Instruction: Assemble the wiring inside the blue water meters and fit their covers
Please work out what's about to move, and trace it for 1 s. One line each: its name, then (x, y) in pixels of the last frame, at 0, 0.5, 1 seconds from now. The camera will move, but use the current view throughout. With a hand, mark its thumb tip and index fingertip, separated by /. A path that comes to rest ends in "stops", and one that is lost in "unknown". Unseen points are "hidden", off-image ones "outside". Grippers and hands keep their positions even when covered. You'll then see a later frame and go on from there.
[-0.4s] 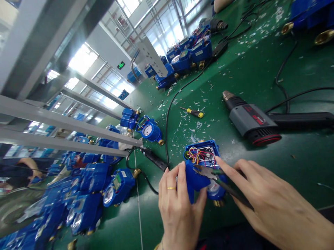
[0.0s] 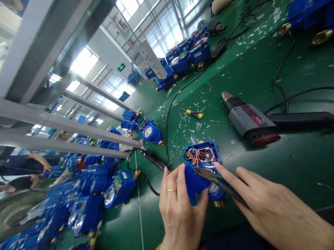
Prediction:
dark-handled cutting pliers: (222, 183) (229, 184) (235, 180)
right hand: (242, 189)/(215, 167) (233, 185)/(217, 162) (243, 176)/(223, 157)

